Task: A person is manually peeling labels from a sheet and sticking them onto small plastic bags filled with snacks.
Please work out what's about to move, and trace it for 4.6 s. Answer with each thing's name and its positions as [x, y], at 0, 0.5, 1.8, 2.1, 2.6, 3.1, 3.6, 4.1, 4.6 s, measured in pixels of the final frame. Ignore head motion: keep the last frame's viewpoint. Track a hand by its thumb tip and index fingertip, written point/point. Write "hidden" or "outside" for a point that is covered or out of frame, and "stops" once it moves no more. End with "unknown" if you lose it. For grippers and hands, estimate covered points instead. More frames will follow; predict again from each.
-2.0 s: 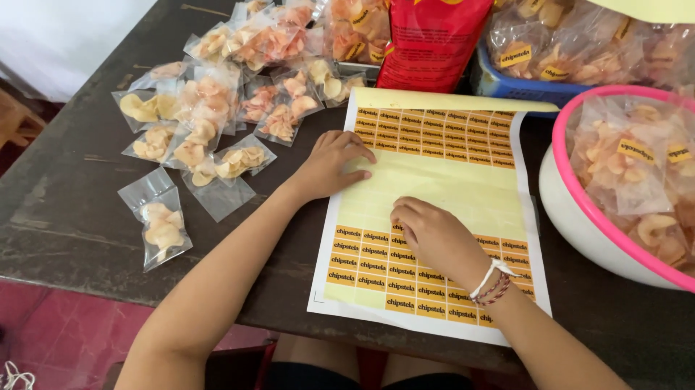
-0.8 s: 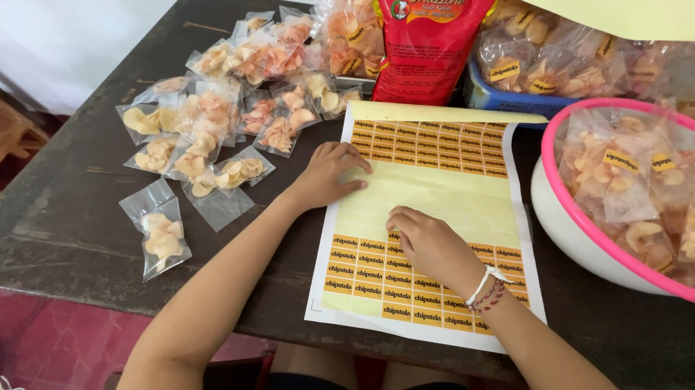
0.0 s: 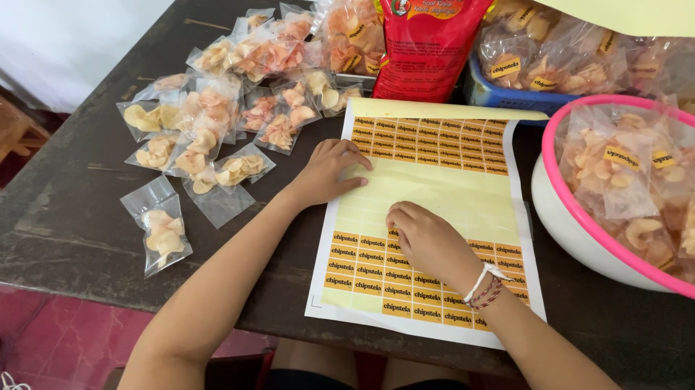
left hand: [364, 183]/[369, 169] [364, 183]/[368, 169] [363, 182]/[369, 169] [364, 182]/[368, 169] [364, 182]/[368, 169] [349, 158]/[352, 143] [226, 84]/[140, 66] [274, 123]/[236, 117] [258, 102]/[235, 96]
right hand: [403, 230]/[393, 227] [401, 229]/[395, 229] [394, 229]/[393, 226] [394, 226]/[396, 228] [397, 220]/[400, 223] [399, 213]/[398, 215] [396, 218]/[397, 211] stops

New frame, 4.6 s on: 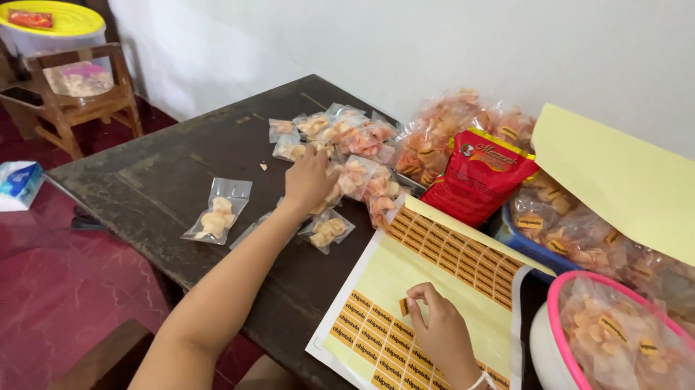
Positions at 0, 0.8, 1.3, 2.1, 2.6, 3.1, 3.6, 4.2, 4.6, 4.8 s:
yellow chipstela label sticker: [404, 307] [428, 296] [450, 269] [456, 262] [456, 270] [455, 277] [438, 277] [436, 282] stops
small clear bag of chips: hidden [402, 232] [417, 262] [424, 265] [434, 251] [430, 268] [426, 281] stops
left hand: [339, 169]/[323, 158] [387, 206]/[388, 207] [407, 232]/[406, 228] [434, 263]/[434, 250] [431, 265]/[442, 250] [421, 275]/[440, 263] [428, 282]/[438, 273] [428, 289]/[438, 282] stops
right hand: [410, 303]/[411, 301] [435, 290]/[437, 294] [453, 285]/[454, 280] [439, 284]/[434, 276] [418, 292]/[411, 277] [460, 284]/[470, 275] [446, 288]/[468, 264] [438, 285]/[458, 270] [438, 286]/[455, 271] [436, 287]/[452, 273]

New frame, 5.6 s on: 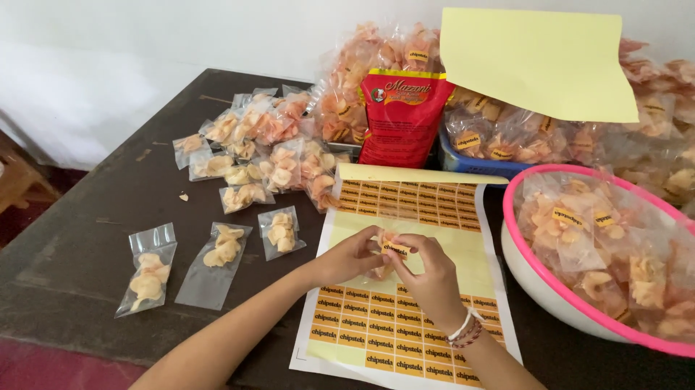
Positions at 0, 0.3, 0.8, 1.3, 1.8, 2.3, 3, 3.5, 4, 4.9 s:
left hand: [389, 258]/[393, 249] [390, 260]/[391, 250] [391, 265]/[385, 256] [396, 267]/[394, 256] [389, 258]/[396, 235] [388, 250]/[396, 232] [382, 236]/[399, 227] [376, 233]/[396, 234] [372, 224]/[401, 231] [380, 236]/[395, 227]
right hand: [389, 256]/[395, 240] [387, 255]/[392, 238] [391, 255]/[403, 234] [401, 248]/[416, 229] [407, 241]/[422, 222] [402, 243]/[421, 225] [404, 241]/[406, 236] [402, 245]/[403, 236] [407, 241]/[404, 235] [407, 239]/[405, 235]

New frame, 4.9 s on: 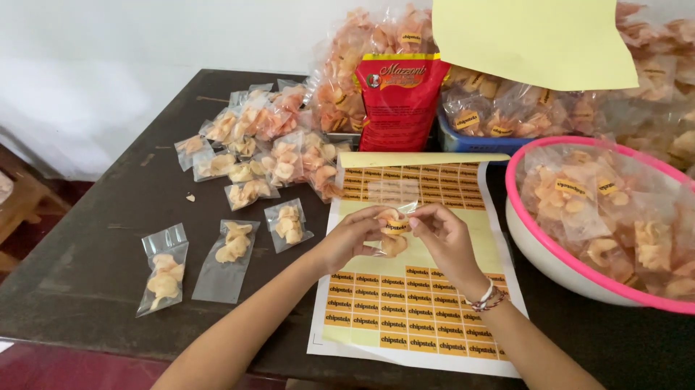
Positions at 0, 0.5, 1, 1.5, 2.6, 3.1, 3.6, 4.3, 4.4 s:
yellow chipstela label sticker: [396, 226] [396, 226] [396, 226] [401, 225] [480, 173] hidden hidden hidden hidden
small clear bag of chips: [393, 229] [393, 227] [395, 229] [398, 229] [477, 179] hidden hidden hidden hidden
left hand: [384, 219]/[398, 209] [382, 219]/[396, 210] [383, 211]/[403, 213] [398, 231]/[406, 212] [381, 221]/[386, 195] [336, 194]/[346, 185] [350, 219]/[353, 206] [357, 232]/[362, 228] [356, 235]/[362, 231]
right hand: [410, 219]/[407, 216] [411, 220]/[408, 216] [411, 221]/[410, 216] [413, 218]/[409, 214] [494, 190]/[498, 187] [572, 177]/[589, 164] [420, 267]/[416, 269] [421, 267]/[409, 260] [418, 268]/[409, 262]

